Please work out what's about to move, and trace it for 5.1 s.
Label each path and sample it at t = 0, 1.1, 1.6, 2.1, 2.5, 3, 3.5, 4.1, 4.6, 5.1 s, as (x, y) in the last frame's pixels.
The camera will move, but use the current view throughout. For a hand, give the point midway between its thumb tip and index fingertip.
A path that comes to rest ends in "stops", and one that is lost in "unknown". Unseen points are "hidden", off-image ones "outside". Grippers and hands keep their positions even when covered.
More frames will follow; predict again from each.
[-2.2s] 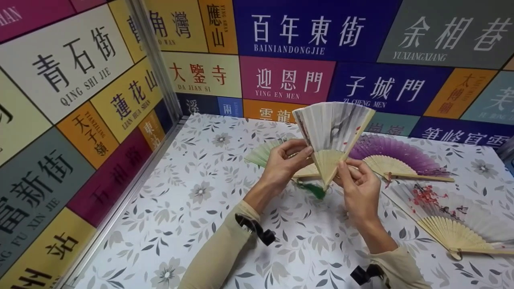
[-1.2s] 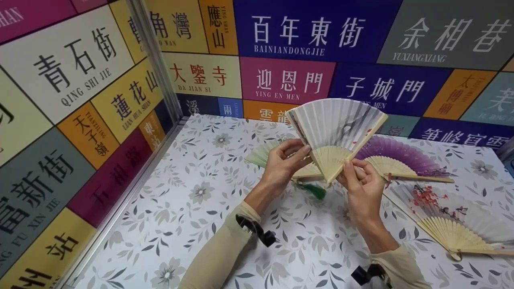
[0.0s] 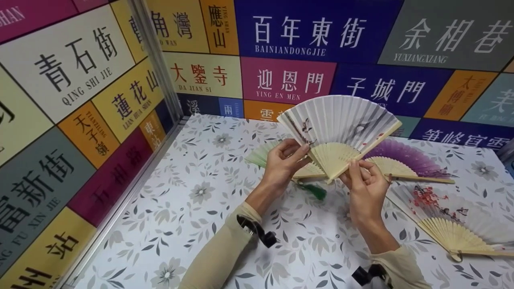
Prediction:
white folding fan with red blossoms: (337, 133) (339, 131) (339, 131) (341, 130) (343, 130) (342, 128) (340, 125) (339, 124) (337, 123) (335, 122)
left hand: (310, 142) (312, 142) (312, 141) (312, 140) (312, 142) (309, 140) (305, 139) (302, 138) (300, 138) (297, 137)
right hand: (358, 158) (363, 157) (365, 157) (367, 157) (369, 157) (368, 158) (366, 158) (365, 158) (363, 157) (359, 159)

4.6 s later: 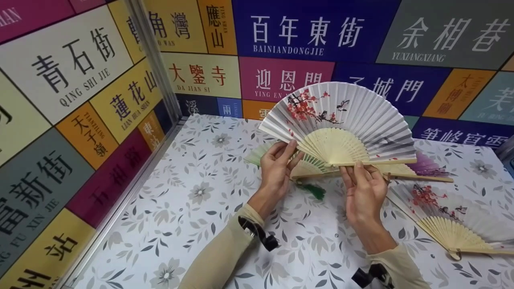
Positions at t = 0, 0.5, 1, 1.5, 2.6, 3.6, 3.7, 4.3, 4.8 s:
white folding fan with red blossoms: (336, 122) (333, 122) (329, 122) (325, 127) (286, 145) (274, 167) (274, 171) (265, 185) (259, 193)
left hand: (298, 137) (295, 136) (293, 136) (289, 136) (240, 151) (219, 174) (220, 177) (212, 188) (205, 197)
right hand: (361, 157) (358, 158) (356, 159) (350, 161) (313, 172) (301, 190) (302, 193) (301, 204) (297, 212)

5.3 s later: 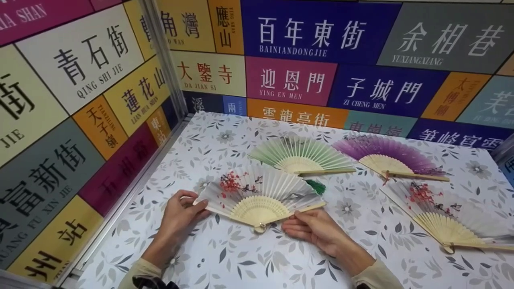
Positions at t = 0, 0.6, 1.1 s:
left hand: (209, 195) (204, 192) (221, 173)
right hand: (296, 212) (297, 211) (307, 200)

